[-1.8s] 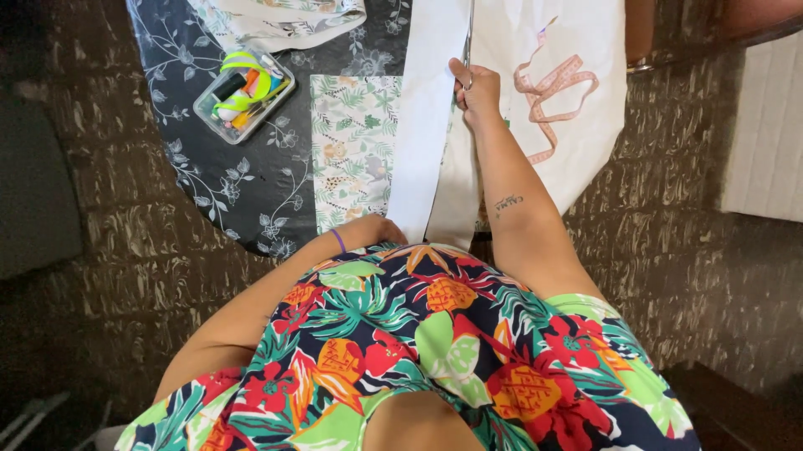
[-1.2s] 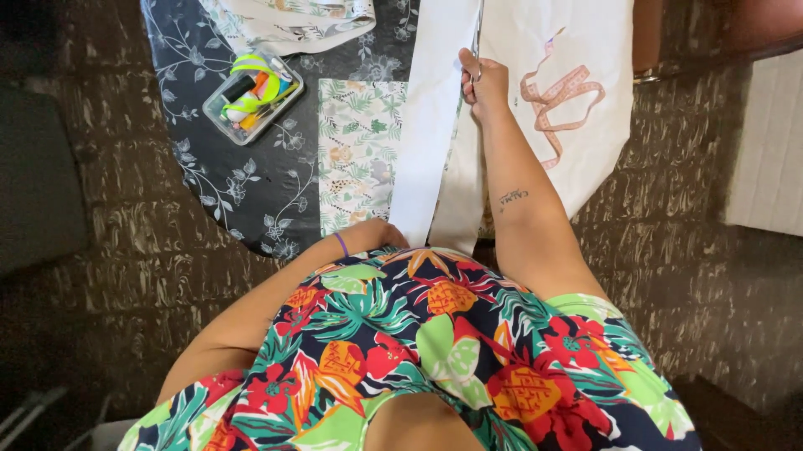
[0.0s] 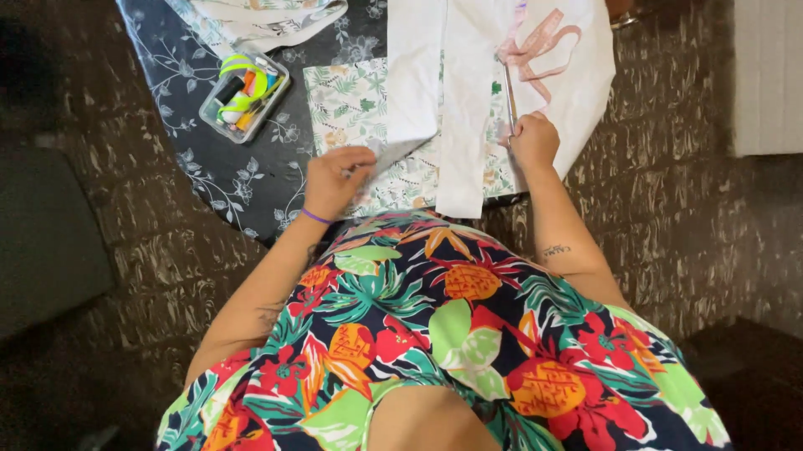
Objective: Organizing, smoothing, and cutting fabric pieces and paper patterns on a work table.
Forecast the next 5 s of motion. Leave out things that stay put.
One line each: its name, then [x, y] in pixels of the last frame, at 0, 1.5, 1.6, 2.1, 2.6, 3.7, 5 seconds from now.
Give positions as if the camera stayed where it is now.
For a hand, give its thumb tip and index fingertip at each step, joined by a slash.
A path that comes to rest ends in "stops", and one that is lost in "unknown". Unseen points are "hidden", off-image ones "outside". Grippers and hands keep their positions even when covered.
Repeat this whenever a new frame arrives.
metal scissors: [511, 100] [489, 155] stops
white-backed printed fabric strip: [412, 75] [364, 131] [368, 155] [373, 159] [374, 150] [378, 155] [399, 164]
left hand: [373, 171]/[378, 160] [226, 158]/[251, 143] [245, 178]/[265, 172] [272, 184]/[271, 185] [258, 168]/[250, 188] [338, 173]/[331, 148] [283, 174]/[283, 171]
right hand: [506, 137]/[519, 137] [500, 142]/[487, 146] [481, 158]/[475, 160] [489, 152]/[485, 148] [485, 125]/[505, 139] [476, 138]/[498, 139] [512, 157]/[504, 156]

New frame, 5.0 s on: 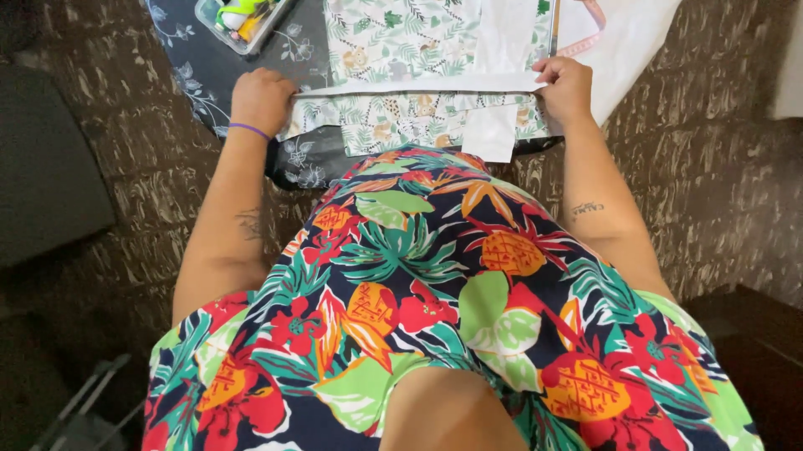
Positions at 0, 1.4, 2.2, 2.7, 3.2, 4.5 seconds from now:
white-backed printed fabric strip: [420, 90] [408, 90] stops
left hand: [291, 96]/[291, 93] [269, 104]/[279, 98] [266, 106]/[283, 104] [307, 115]/[310, 70] [404, 146]/[406, 91] [401, 150]/[405, 98]
right hand: [547, 88]/[540, 85] [534, 74]/[540, 71] [514, 54]/[513, 61] [428, 103]/[409, 73] [430, 105]/[411, 76] [429, 106]/[411, 81]

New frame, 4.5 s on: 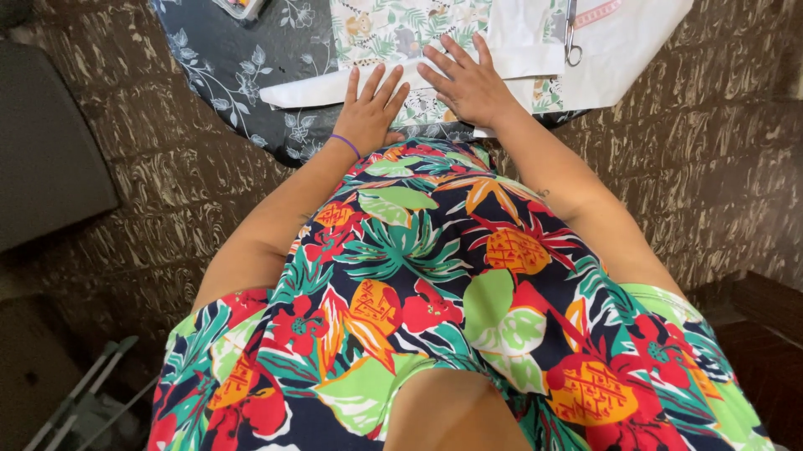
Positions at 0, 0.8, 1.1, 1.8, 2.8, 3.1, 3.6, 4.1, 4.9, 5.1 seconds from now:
white-backed printed fabric strip: [413, 75] [415, 75] [422, 75] [424, 76] [387, 77] [383, 77] [378, 79] [390, 79] [386, 75] [385, 73]
left hand: [404, 138]/[409, 82] [403, 140]/[408, 84] [404, 141]/[410, 87] [401, 142]/[405, 89] [351, 134]/[319, 71] [276, 105]/[282, 79] [271, 93]/[290, 71] [292, 110]/[314, 83] [288, 106]/[298, 85] [285, 110]/[294, 84]
right hand: [435, 92]/[415, 65] [416, 111]/[414, 56] [439, 108]/[452, 50] [499, 92]/[537, 37] [410, 121]/[406, 57] [406, 118]/[400, 56] [373, 104]/[346, 68] [373, 111]/[350, 67] [381, 74]/[346, 65] [382, 76]/[345, 67]

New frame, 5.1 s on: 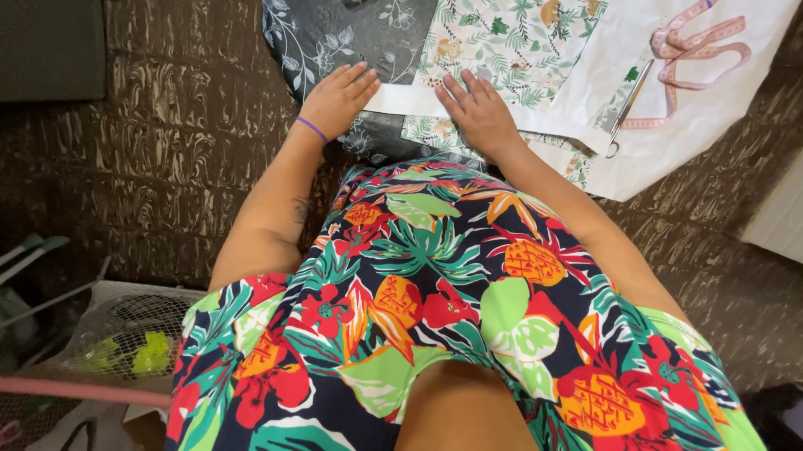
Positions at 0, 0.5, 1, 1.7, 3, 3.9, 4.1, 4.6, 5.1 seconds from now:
left hand: [360, 100]/[380, 81] [329, 79]/[345, 76] [331, 68]/[328, 80] [346, 77]/[333, 81] [457, 143]/[451, 92] [383, 119]/[346, 64] [382, 118]/[347, 65] [482, 165]/[486, 108] [483, 163]/[490, 111]
right hand: [462, 109]/[437, 88] [452, 128]/[447, 90] [447, 138]/[445, 91] [446, 138]/[444, 90] [442, 141]/[443, 89] [462, 143]/[468, 90] [477, 144]/[486, 91] [484, 144]/[497, 97] [513, 159]/[533, 114]

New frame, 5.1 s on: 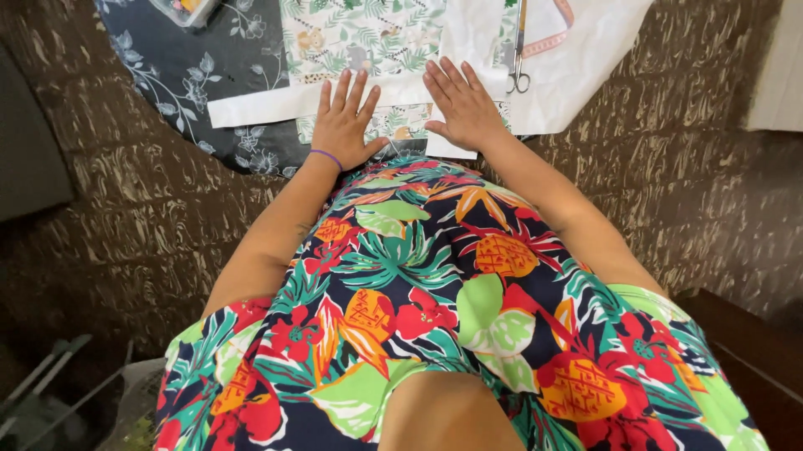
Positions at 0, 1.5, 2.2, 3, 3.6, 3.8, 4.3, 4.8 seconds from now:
white-backed printed fabric strip: [370, 94] [363, 102] [319, 124] [359, 115] [370, 106] [364, 105] outside outside
left hand: [391, 139]/[380, 85] [358, 138]/[329, 82] [278, 144]/[227, 94] [269, 114]/[267, 92] [229, 114]/[255, 112] [240, 109]/[248, 99] outside unknown
right hand: [423, 125]/[424, 73] [446, 126]/[470, 67] [449, 129]/[474, 70] [504, 88]/[506, 65] [534, 79]/[541, 71] [537, 77]/[546, 74] [530, 40]/[539, 37] [416, 48]/[427, 35]

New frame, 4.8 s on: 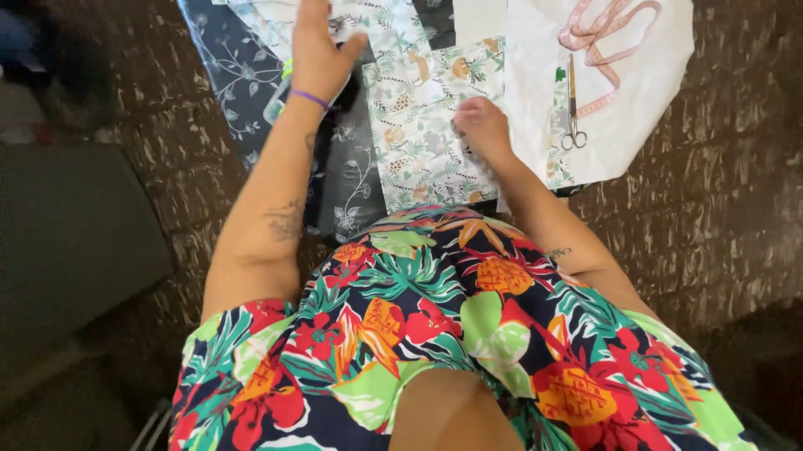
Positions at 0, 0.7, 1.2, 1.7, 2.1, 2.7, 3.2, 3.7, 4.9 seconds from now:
metal scissors: [572, 103] [572, 103] [572, 103] [585, 89] [580, 103] [600, 61] [535, 41] outside [520, 63]
white-backed printed fabric strip: [416, 80] [429, 30] [429, 30] [429, 30] [429, 30] hidden hidden hidden hidden
white-backed fabric strip: [524, 100] [497, 62] [392, 35] [364, 27] [345, 21] [345, 21] hidden hidden hidden
jungle-print fabric piece: [445, 125] [445, 125] [445, 125] [445, 125] [445, 125] [505, 114] [434, 154] [438, 153] [450, 153]
pink measuring tape: [602, 44] [602, 44] [602, 44] [602, 44] [602, 44] [602, 44] [528, 51] [525, 49] [527, 71]
large white sheet: [602, 81] [602, 81] [602, 81] [602, 81] [602, 81] [602, 81] [583, 103] [486, 121] [479, 108]
right hand: [457, 117]/[465, 105] [486, 125]/[495, 115] [461, 150]/[475, 112] [555, 122]/[573, 105] [566, 131]/[580, 121] [582, 88]/[597, 68] [527, 60]/[529, 58] outside [519, 84]/[516, 83]

